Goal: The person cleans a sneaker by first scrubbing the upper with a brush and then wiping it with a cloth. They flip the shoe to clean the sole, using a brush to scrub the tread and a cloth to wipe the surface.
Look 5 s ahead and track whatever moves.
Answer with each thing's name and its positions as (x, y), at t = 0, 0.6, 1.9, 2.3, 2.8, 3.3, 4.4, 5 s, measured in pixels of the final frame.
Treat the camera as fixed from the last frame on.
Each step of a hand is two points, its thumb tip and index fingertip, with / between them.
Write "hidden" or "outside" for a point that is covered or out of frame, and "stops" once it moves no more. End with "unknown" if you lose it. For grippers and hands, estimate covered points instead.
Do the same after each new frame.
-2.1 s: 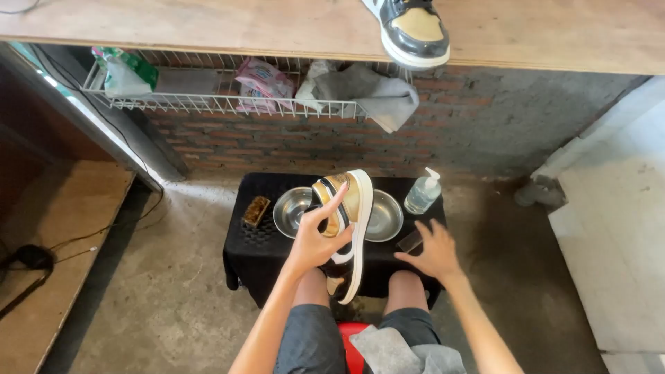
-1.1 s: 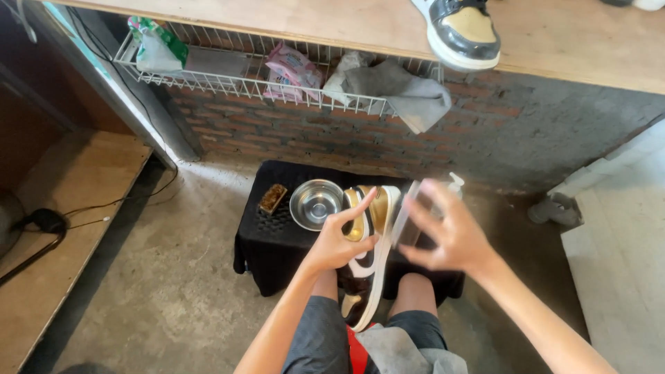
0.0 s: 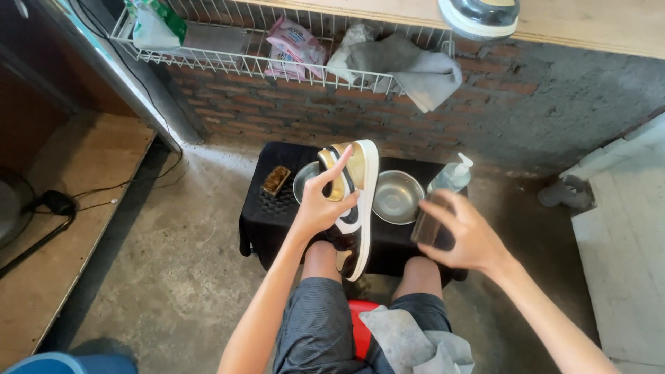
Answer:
gold, black and white sneaker: (351, 208) (368, 214) (349, 215) (349, 215) (357, 216) stops
dark rectangular scrub brush: (431, 222) (391, 228) (410, 175) (410, 177) (414, 170) (418, 170) (410, 183) (406, 187)
left hand: (360, 195)/(352, 149) (379, 206)/(374, 161) (356, 206)/(343, 163) (358, 207)/(346, 163) (362, 209)/(353, 165) stops
right hand: (418, 249)/(420, 202) (389, 255)/(385, 222) (391, 182)/(421, 157) (393, 183)/(423, 159) (393, 176)/(428, 153) (399, 176)/(435, 155) (392, 197)/(428, 167) (391, 202)/(419, 170)

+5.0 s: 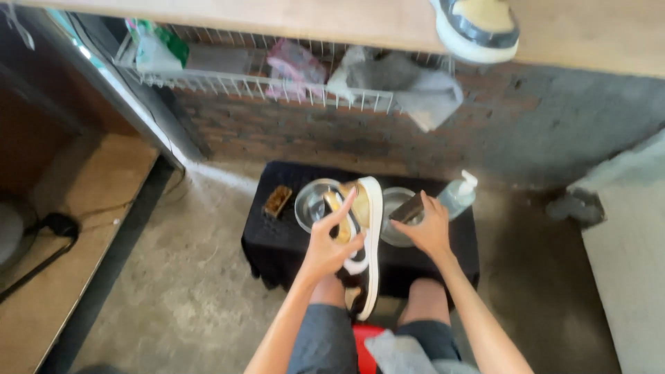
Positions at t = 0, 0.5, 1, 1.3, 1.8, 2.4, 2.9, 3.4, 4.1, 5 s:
gold, black and white sneaker: (359, 244) (362, 248) (361, 246) (361, 247) (366, 253) (367, 252) (371, 255) (376, 261) (377, 256) (382, 240)
dark rectangular scrub brush: (408, 209) (412, 199) (412, 204) (421, 198) (428, 200) (421, 197) (428, 218) (406, 249) (399, 262) (405, 253)
left hand: (364, 237)/(355, 191) (366, 238)/(357, 191) (364, 236)/(355, 190) (367, 236)/(358, 190) (371, 238)/(365, 193) (372, 239)/(366, 194) (377, 240)/(374, 194) (384, 244)/(383, 196) (386, 239)/(382, 192) (393, 230)/(391, 182)
right hand: (394, 224)/(421, 192) (397, 213)/(419, 182) (396, 212)/(420, 187) (403, 206)/(435, 183) (408, 207)/(443, 186) (402, 206)/(435, 184) (407, 242)/(444, 196) (420, 287)/(408, 234) (395, 289)/(391, 247) (412, 275)/(394, 239)

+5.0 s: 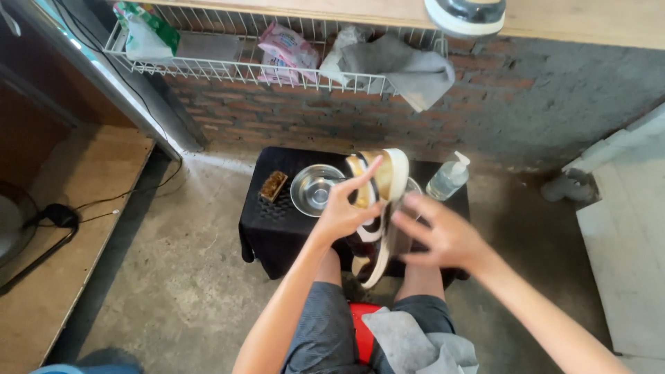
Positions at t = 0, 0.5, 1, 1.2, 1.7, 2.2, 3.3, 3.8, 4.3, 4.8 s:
gold, black and white sneaker: (375, 216) (379, 220) (377, 210) (378, 218) (369, 200) (370, 194) (380, 211) (386, 226) (382, 221) (383, 231)
dark rectangular scrub brush: (398, 229) (411, 245) (393, 297) (407, 256) (383, 300) (388, 280) (401, 249) (430, 203) (409, 239) (425, 213)
left hand: (386, 206)/(382, 159) (384, 203)/(376, 152) (385, 194)/(373, 146) (385, 197)/(375, 147) (373, 182)/(364, 131) (376, 174)/(367, 123) (394, 204)/(395, 151) (397, 213)/(395, 163) (393, 211)/(391, 161) (394, 219)/(393, 168)
right hand: (405, 250)/(387, 215) (397, 279)/(403, 226) (402, 320)/(380, 284) (397, 287)/(403, 236) (393, 321)/(376, 288) (395, 295)/(386, 255) (409, 263)/(401, 227) (419, 236)/(427, 185) (408, 267)/(395, 232) (419, 253)/(407, 209)

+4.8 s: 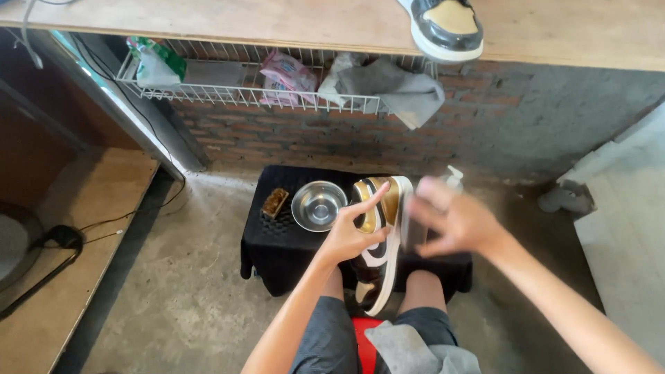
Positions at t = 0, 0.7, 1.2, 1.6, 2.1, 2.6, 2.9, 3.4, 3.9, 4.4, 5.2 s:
gold, black and white sneaker: (379, 243) (372, 234) (379, 241) (381, 247) (373, 247) (379, 249) (365, 239) (361, 239) (358, 232) (370, 256) (358, 221)
dark rectangular scrub brush: (416, 223) (397, 248) (420, 197) (425, 180) (414, 204) (422, 183) (439, 221) (430, 231) (436, 237) stops
light grey cleaning cloth: (417, 351) (417, 351) (417, 351) (417, 351) (417, 351) (417, 351) (417, 351) (417, 351) (412, 352) (418, 274) (395, 304)
left hand: (389, 231)/(387, 184) (384, 226)/(381, 179) (390, 236)/(389, 193) (393, 246)/(397, 202) (391, 245)/(395, 206) (391, 254)/(398, 221) (373, 247)/(371, 212) (367, 238)/(362, 198) (363, 222)/(352, 182) (378, 243)/(375, 196) (363, 208)/(339, 165)
right hand: (415, 265)/(402, 222) (404, 277)/(383, 239) (409, 235)/(416, 179) (415, 219)/(418, 159) (410, 247)/(403, 183) (417, 190)/(413, 169) (426, 234)/(446, 209) (412, 246)/(441, 218) (420, 369)/(412, 348) (401, 236)/(405, 208) (375, 298)/(380, 268)

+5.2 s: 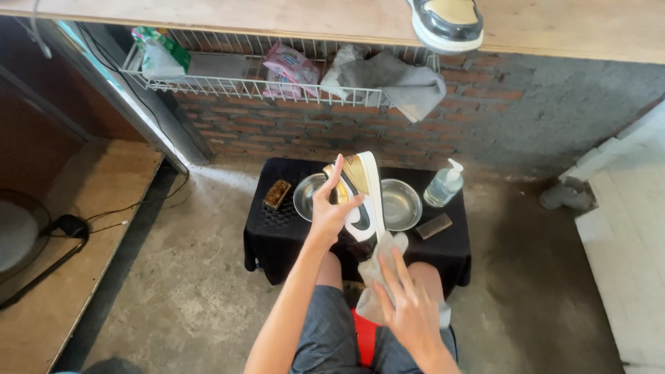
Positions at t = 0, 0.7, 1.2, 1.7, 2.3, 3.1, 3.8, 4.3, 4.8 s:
gold, black and white sneaker: (359, 210) (350, 202) (346, 204) (347, 209) (348, 199) (374, 252) (365, 233) (362, 252) (370, 268)
light grey cleaning cloth: (391, 280) (377, 251) (397, 259) (382, 269) (384, 291) (428, 249) (405, 240) (404, 234) (410, 223)
left hand: (363, 197)/(340, 155) (354, 189)/(331, 148) (341, 176)/(313, 134) (351, 186)/(327, 146) (329, 167)/(294, 138) (372, 221)/(355, 167) (369, 213)/(349, 165) (387, 241)/(367, 186) (395, 270)/(386, 199)
right hand: (375, 284)/(380, 255) (363, 242)/(380, 204) (402, 259)/(408, 245) (361, 263)/(369, 226) (411, 274)/(396, 272) (409, 202)/(390, 192) (382, 236)/(388, 235) (367, 227)/(366, 196) (371, 212)/(380, 195)

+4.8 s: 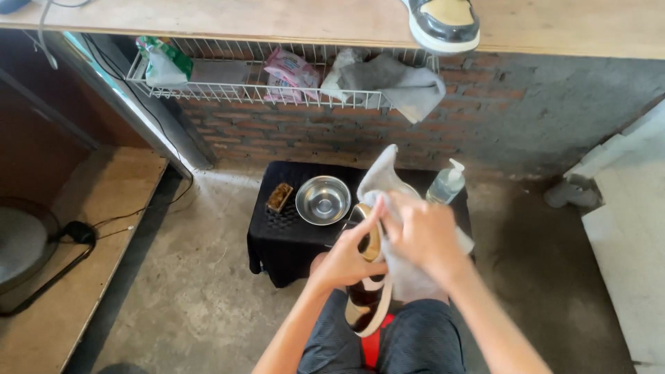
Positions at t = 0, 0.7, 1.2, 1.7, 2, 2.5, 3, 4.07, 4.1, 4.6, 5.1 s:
gold, black and white sneaker: (369, 270) (361, 245) (355, 262) (358, 261) (368, 258) (363, 274) (364, 278) (360, 239) (360, 240) (359, 237) (338, 223)
light grey cleaning cloth: (400, 223) (401, 319) (385, 215) (407, 278) (406, 273) (411, 275) (400, 251) (378, 264) (380, 263) (405, 269) (378, 314)
left hand: (394, 272)/(384, 201) (358, 219)/(321, 171) (332, 218)/(316, 180) (326, 219)/(315, 185) (344, 210)/(342, 186) (356, 216)/(354, 191) (368, 229)/(361, 202) (352, 204)/(340, 179) (354, 204)/(342, 180) (338, 200)/(321, 179) (317, 197)/(295, 180)
right hand: (369, 214)/(378, 197) (394, 265)/(384, 288) (366, 216)/(367, 185) (407, 269)/(410, 281) (392, 265)/(393, 249) (415, 254)/(415, 251) (390, 211)/(387, 195) (379, 254)/(387, 224) (368, 256)/(380, 225) (436, 244)/(434, 221) (387, 289)/(370, 273)

